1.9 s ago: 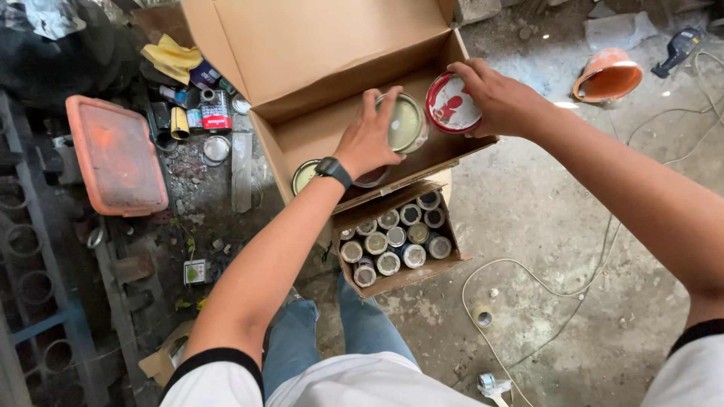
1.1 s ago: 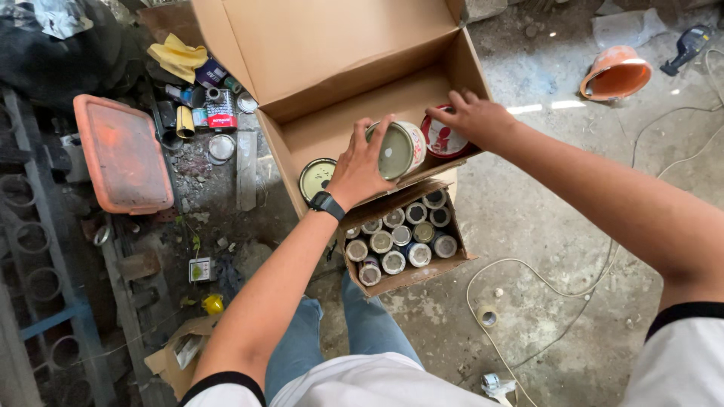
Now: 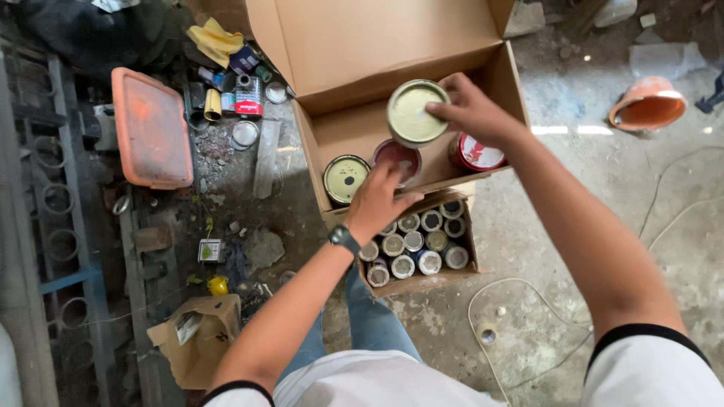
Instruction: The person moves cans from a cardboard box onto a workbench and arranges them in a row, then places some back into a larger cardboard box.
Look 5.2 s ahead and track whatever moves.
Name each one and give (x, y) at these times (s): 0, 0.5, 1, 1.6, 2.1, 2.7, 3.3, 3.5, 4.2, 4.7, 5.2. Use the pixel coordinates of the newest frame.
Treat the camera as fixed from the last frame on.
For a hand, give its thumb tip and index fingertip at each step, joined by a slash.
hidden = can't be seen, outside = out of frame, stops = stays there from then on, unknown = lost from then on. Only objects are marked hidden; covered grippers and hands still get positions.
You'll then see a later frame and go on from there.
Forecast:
can with plain pale green lid: (419, 112) (336, 131) (327, 148) stops
small rusty brown can: hidden hidden hidden hidden outside outside outside (237, 276) (449, 178) (444, 183) (444, 183)
black can with pale gold lid: hidden hidden hidden hidden outside outside outside (330, 185) (469, 121) (448, 123) (429, 122)
left hand: (421, 198)/(404, 163) (395, 200)/(398, 195) (395, 206)/(400, 187) (206, 351)/(155, 324) outside outside outside (283, 277)/(240, 212) (444, 195)/(447, 157) (419, 199)/(416, 160) (413, 200)/(417, 166)
right hand: (428, 109)/(434, 96) (349, 125)/(364, 110) (377, 104)/(381, 97) (260, 262)/(241, 236) outside outside (127, 323)/outside (370, 204)/(348, 84) (444, 164)/(463, 68) (431, 160)/(441, 81) (421, 155)/(429, 89)

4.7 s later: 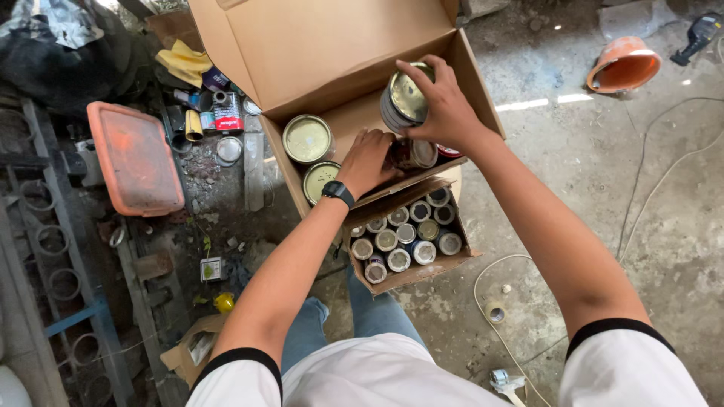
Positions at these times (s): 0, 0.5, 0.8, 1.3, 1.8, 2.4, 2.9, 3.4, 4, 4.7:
small rusty brown can: (416, 154) (416, 154) (416, 154) (413, 154) (411, 159) hidden hidden hidden hidden (431, 174)
black can with pale gold lid: (408, 98) (393, 101) (396, 98) (399, 106) stops
beige can with dull gold lid: hidden hidden hidden hidden hidden hidden hidden outside outside (378, 93)
left hand: (400, 175)/(391, 140) (395, 178)/(394, 145) (394, 176)/(392, 141) (397, 180)/(390, 135) (401, 182)/(388, 134) (285, 214)/(269, 189) outside outside outside (409, 124)/outside
right hand: (403, 136)/(398, 62) (395, 134)/(391, 71) (394, 129)/(395, 71) (423, 177)/(404, 142) (415, 167)/(414, 150) (374, 151)/(373, 126) outside outside outside (417, 118)/outside

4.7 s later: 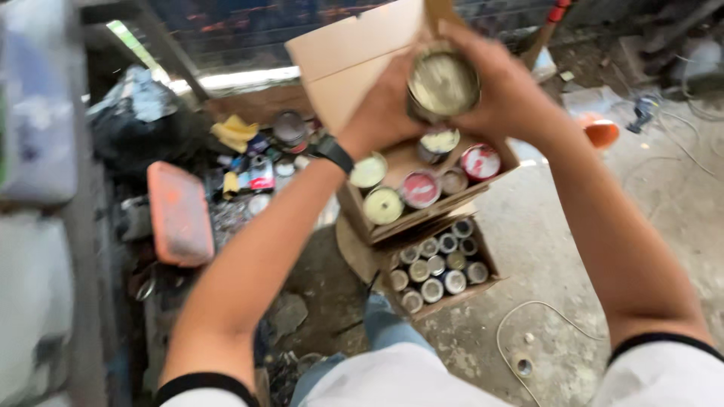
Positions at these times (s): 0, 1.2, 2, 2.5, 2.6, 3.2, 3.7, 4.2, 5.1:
black can with pale gold lid: (438, 144) (422, 152) (414, 147) (402, 142) stops
beige can with dull gold lid: (442, 84) (454, 131) (441, 127) stops
left hand: (441, 128)/(423, 33) (433, 170)/(413, 136) (393, 168)/(388, 154) (367, 205)/(369, 195) (355, 219)/(344, 200) outside outside unknown
right hand: (448, 119)/(443, 32) (460, 162)/(451, 114) (424, 176)/(410, 145) (399, 167)/(376, 140) (362, 167)/(349, 142) outside outside unknown

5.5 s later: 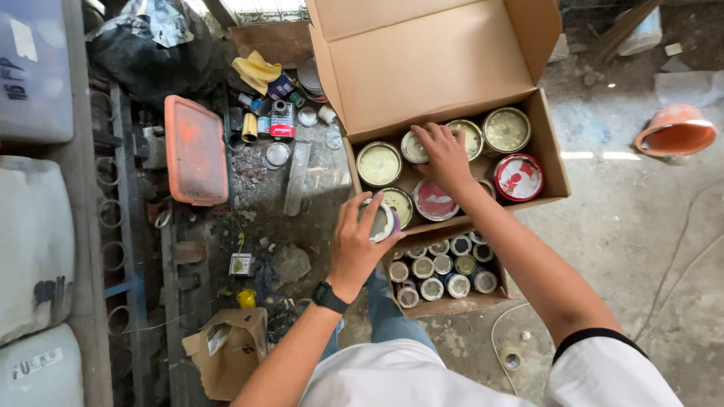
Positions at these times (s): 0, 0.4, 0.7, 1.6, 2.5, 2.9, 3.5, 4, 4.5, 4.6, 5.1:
small white-and-purple can: (380, 222) (379, 165) (378, 155) (374, 143) stops
small yellow can with white rim: outside outside outside outside outside outside outside outside (448, 141) (465, 122) (472, 117)
small magenta can with white rim: outside outside outside outside outside outside outside outside (516, 122) (535, 106) (524, 104)
left hand: (398, 236)/(381, 195) (397, 187)/(380, 145) (393, 173)/(370, 138) (378, 182)/(354, 151) outside outside unknown
right hand: (420, 169)/(414, 127) (407, 186)/(397, 144) (393, 176)/(387, 138) (403, 163)/(406, 128) outside outside outside (193, 393)/(93, 307) (496, 140)/(540, 69) (511, 122)/(555, 55) (512, 127)/(530, 67)

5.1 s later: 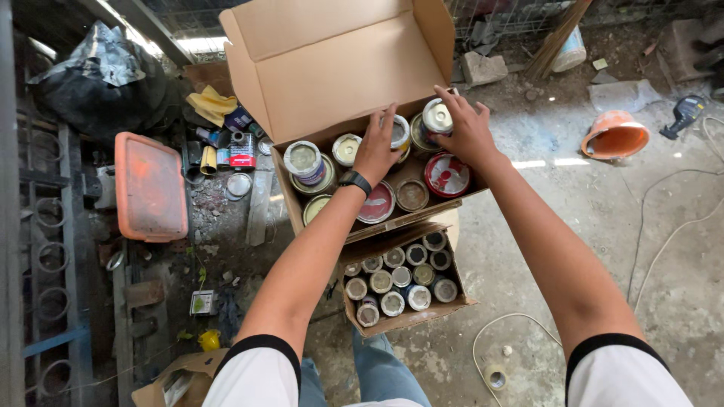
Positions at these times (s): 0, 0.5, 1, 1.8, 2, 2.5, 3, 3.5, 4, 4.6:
small yellow can with white rim: (396, 135) (392, 126) (394, 130) (401, 94) stops
small magenta can with white rim: (437, 120) (430, 113) (429, 114) hidden hidden hidden hidden hidden (451, 78) (451, 78)
grey can with grey lid: hidden hidden hidden hidden hidden outside outside outside (145, 280) (345, 148)
dark can with stained shiny gold lid: hidden hidden hidden hidden hidden outside outside hidden (218, 259) (393, 136)
left hand: (400, 150)/(395, 104) (396, 149)/(378, 96) (399, 143)/(394, 109) outside outside outside outside unknown
right hand: (434, 140)/(438, 88) (429, 136)/(431, 82) (430, 134)/(428, 84) (27, 351)/outside outside outside outside outside (271, 276)/(257, 172) (390, 170)/(400, 99)

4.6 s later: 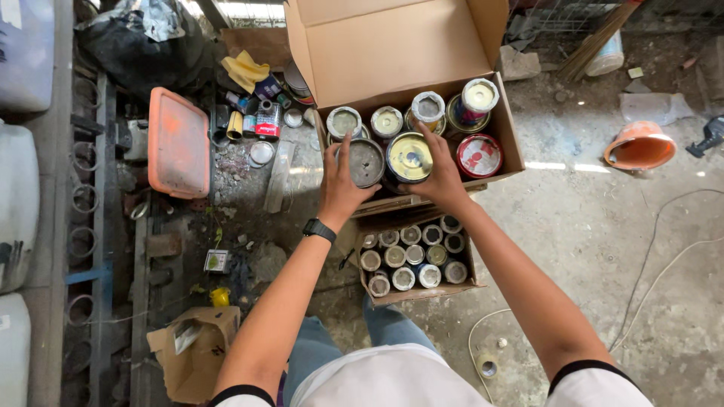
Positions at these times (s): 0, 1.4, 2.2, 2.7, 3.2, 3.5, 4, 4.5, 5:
small dark grey can with white rim: hidden hidden hidden hidden hidden outside (417, 141) (404, 96) (401, 92)
left hand: (379, 188)/(348, 132) (143, 323)/(76, 325) outside outside outside outside (411, 165)/(393, 126) (389, 113)/(382, 81) (396, 117)/(381, 78)
right hand: (402, 188)/(422, 122) (157, 271)/(124, 247) outside outside outside outside (412, 168)/(425, 113) (401, 110)/(399, 73) (409, 108)/(405, 56)

